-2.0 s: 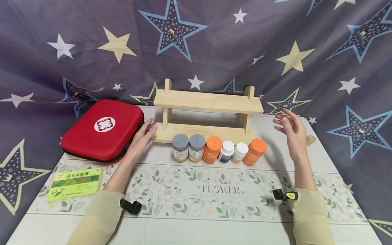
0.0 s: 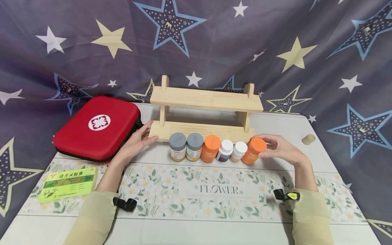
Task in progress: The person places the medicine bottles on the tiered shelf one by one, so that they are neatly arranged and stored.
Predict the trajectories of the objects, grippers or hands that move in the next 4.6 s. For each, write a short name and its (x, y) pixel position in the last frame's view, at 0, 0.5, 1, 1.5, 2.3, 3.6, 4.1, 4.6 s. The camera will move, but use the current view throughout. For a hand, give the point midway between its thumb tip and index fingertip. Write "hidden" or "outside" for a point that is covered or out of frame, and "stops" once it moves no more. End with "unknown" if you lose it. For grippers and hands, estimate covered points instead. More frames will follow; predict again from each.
orange medicine bottle: (254, 150) (258, 148) (263, 132) (253, 113) (223, 87) (182, 80) (178, 81) (178, 81)
right hand: (251, 147) (256, 143) (261, 124) (250, 105) (220, 77) (177, 69) (172, 71) (172, 71)

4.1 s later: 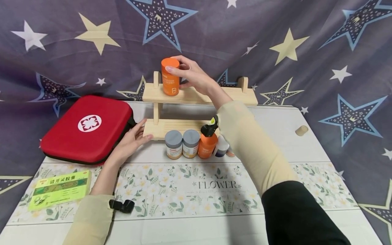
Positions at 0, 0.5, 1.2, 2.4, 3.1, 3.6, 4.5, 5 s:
white bottle with peach label: (230, 154) (230, 154) (230, 154) (230, 154) (230, 154) (230, 154) (235, 148) (238, 142)
right hand: (164, 67) (164, 67) (192, 69) (230, 113) (235, 131) (232, 140) (230, 144) (234, 137)

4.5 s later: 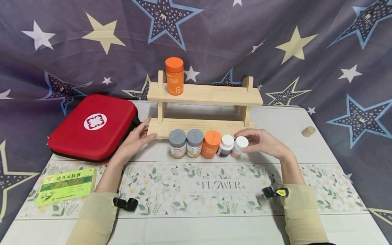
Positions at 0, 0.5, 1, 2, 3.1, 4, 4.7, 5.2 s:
white bottle with peach label: (239, 146) (243, 140) (246, 134) (239, 105) (214, 81) (208, 83) stops
right hand: (234, 144) (238, 137) (243, 130) (234, 99) (209, 74) (202, 76) (203, 78) (209, 80)

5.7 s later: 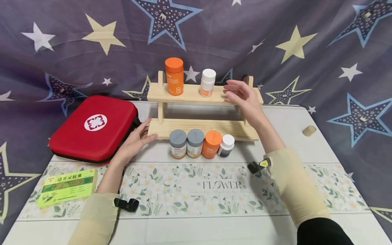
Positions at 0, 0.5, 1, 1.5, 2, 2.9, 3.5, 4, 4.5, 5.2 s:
white bottle with navy label: (226, 146) (226, 146) (226, 146) (226, 146) (226, 145) (227, 145) (230, 140) (234, 136) (241, 129) (243, 102)
right hand: (223, 88) (231, 108) (228, 122) (226, 131) (223, 139) (222, 141) (227, 135) (232, 130) (239, 122) (241, 96)

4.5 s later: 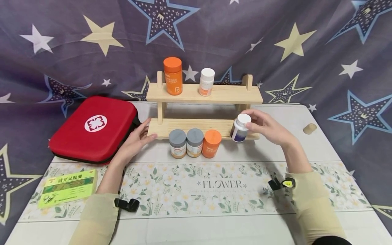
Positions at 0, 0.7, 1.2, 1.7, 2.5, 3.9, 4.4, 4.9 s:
white bottle with navy label: (241, 128) (242, 100) (243, 84) stops
right hand: (238, 121) (240, 94) (240, 78) (240, 76) (240, 77) (246, 97) (224, 114) (212, 126)

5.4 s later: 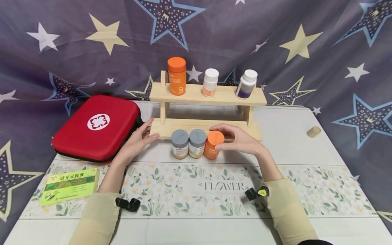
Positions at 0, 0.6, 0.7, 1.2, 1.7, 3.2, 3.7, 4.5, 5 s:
orange medicine bottle: (214, 145) (214, 145) (214, 145) (218, 141) (229, 130) (242, 119) stops
right hand: (209, 139) (209, 140) (209, 140) (214, 133) (226, 120) (238, 109) (238, 111) (238, 109) (247, 104)

